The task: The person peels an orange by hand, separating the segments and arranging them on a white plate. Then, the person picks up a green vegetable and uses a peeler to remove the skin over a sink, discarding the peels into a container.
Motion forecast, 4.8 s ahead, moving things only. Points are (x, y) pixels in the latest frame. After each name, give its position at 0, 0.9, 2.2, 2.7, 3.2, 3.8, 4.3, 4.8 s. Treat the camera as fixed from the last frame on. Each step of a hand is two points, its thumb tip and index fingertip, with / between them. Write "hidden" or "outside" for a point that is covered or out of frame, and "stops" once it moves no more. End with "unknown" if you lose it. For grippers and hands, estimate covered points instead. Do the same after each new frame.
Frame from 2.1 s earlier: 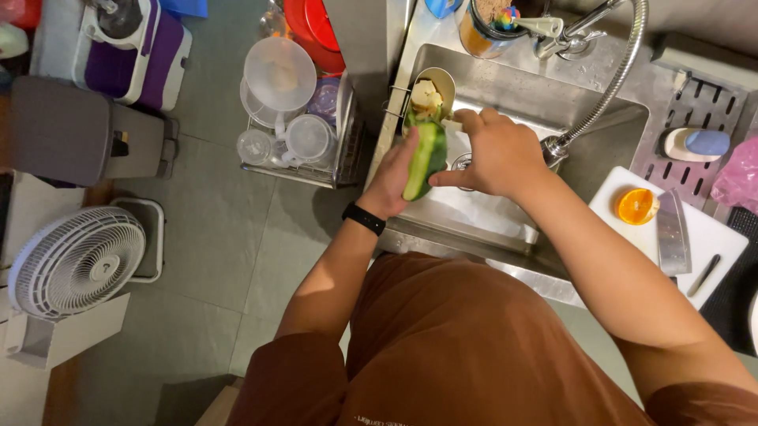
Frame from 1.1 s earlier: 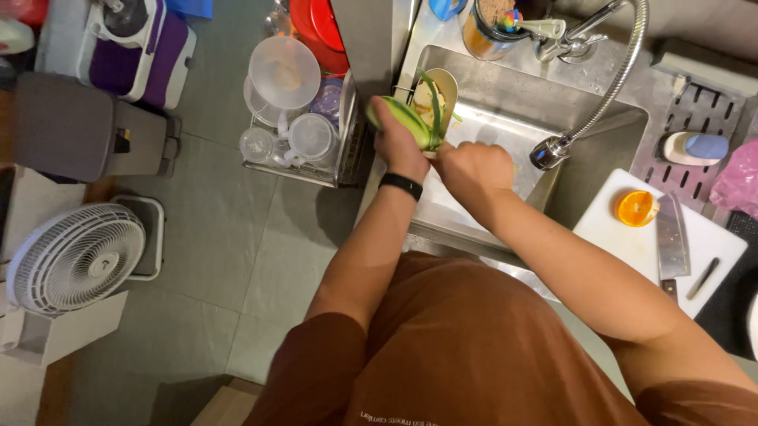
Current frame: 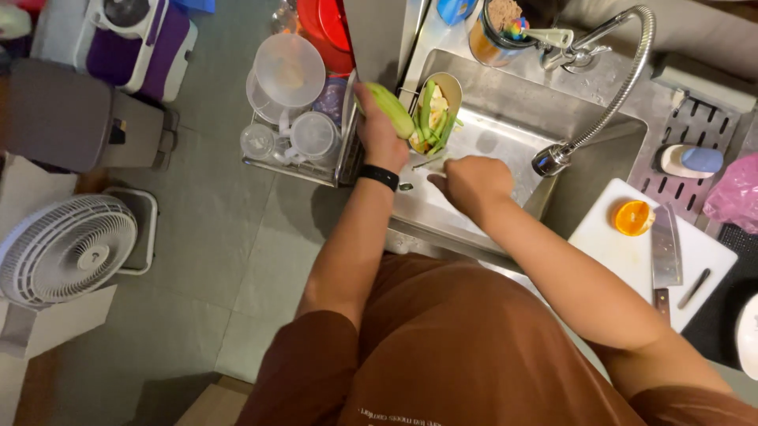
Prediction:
green mango: (387, 110) (431, 169) (436, 161) (407, 114) (432, 145) (439, 152) (408, 128) (386, 128)
white vegetable peeler: (436, 169) (450, 143) (453, 152) (442, 163) (444, 148) (449, 126) (445, 167) (492, 155)
left hand: (360, 85)/(380, 93) (432, 130)/(433, 156) (431, 113)/(440, 137) (382, 76)/(396, 93) (414, 97)/(426, 118) (437, 101)/(439, 124) (375, 98)/(402, 109) (353, 104)/(374, 106)
right hand: (439, 183)/(456, 178) (447, 177)/(469, 150) (430, 192)/(462, 133) (435, 182)/(453, 167) (435, 189)/(461, 153) (432, 184)/(466, 128) (444, 179)/(459, 176) (471, 157)/(474, 159)

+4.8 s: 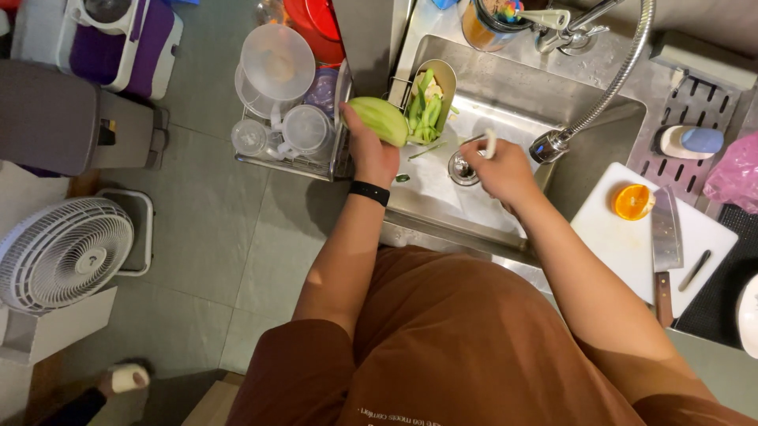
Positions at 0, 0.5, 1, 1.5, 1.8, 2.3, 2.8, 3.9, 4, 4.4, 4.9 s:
green mango: (378, 121) (414, 129) (385, 127) (411, 168) (420, 174) (420, 160) (406, 131) (421, 154) (422, 149) (405, 113) (406, 113)
white vegetable peeler: (487, 144) (459, 154) (450, 142) (434, 132) (439, 142) (433, 149) (429, 151) (433, 161) (436, 154) (444, 148) (435, 137)
left hand: (343, 98)/(365, 98) (387, 101)/(399, 99) (352, 101)/(388, 102) (399, 140)/(414, 149) (414, 139)/(416, 160) (406, 119)/(414, 147) (379, 100)/(399, 114) (408, 113)/(416, 135) (403, 106)/(414, 128) (371, 71)/(397, 85) (383, 81)/(389, 103)
right hand: (465, 147)/(469, 149) (438, 166)/(444, 171) (443, 151)/(449, 149) (418, 185)/(440, 124) (431, 189)/(464, 148) (424, 192)/(455, 158) (438, 166)/(456, 171) (440, 183)/(461, 168) (437, 188)/(463, 171) (438, 178)/(458, 149) (453, 151)/(459, 158)

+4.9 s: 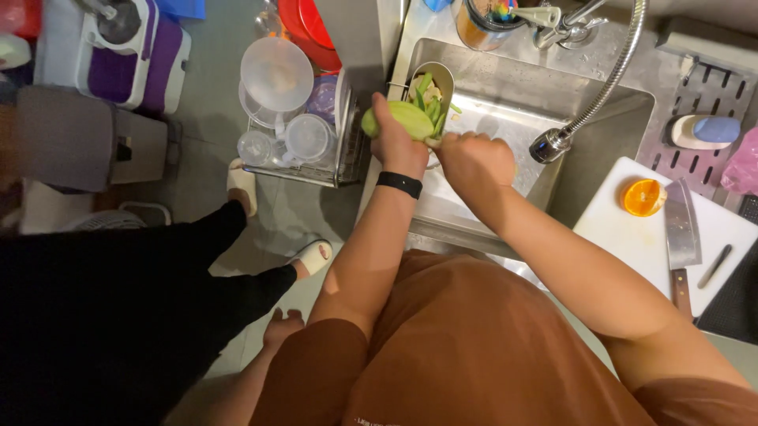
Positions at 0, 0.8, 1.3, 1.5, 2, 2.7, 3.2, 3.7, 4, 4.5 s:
green mango: (403, 120) (444, 166) (444, 155) (413, 137) (433, 145) (399, 107) (442, 156) (442, 147) (406, 133) (432, 167)
white vegetable peeler: (432, 142) (471, 134) (455, 151) (455, 147) (455, 137) (442, 183) (460, 131) (456, 141) (443, 197) (446, 141)
left hand: (376, 91)/(386, 110) (436, 128)/(457, 146) (428, 114)/(442, 136) (382, 104)/(403, 113) (429, 105)/(444, 118) (375, 72)/(393, 80) (436, 114)/(443, 142) (425, 106)/(441, 130) (373, 105)/(393, 113) (417, 125)/(428, 131)
right hand: (452, 155)/(458, 162) (449, 192)/(483, 133) (447, 191)/(477, 160) (450, 194)/(469, 194) (437, 200)/(464, 133) (446, 192)/(467, 193) (437, 195)/(481, 141) (441, 186)/(479, 159) (453, 195)/(473, 203) (435, 204)/(469, 146)

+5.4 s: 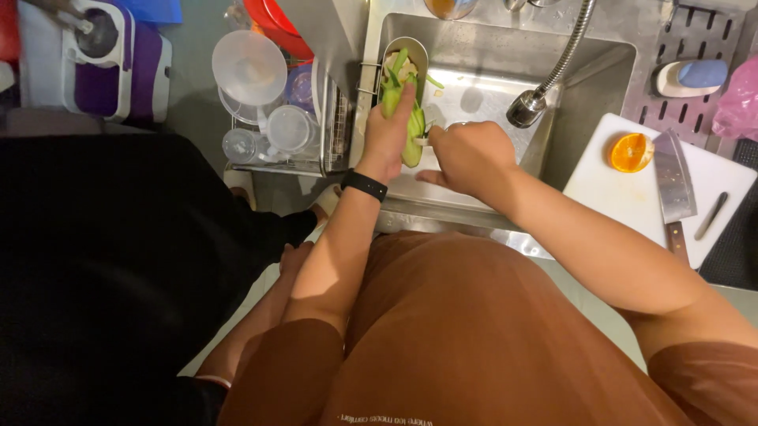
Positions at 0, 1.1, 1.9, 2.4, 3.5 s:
green mango: (411, 133) (409, 144) (397, 114) (351, 102) (395, 142)
white vegetable peeler: (423, 140) (414, 135) (427, 124) (435, 144) (453, 150)
left hand: (407, 85)/(412, 105) (391, 99)/(406, 114) (357, 88)/(384, 90) (309, 95)/(345, 84) (400, 130)/(399, 112)
right hand: (426, 172)/(451, 152) (410, 184)/(439, 133) (421, 146)/(446, 126) (435, 156)/(447, 153) (455, 159)/(461, 150)

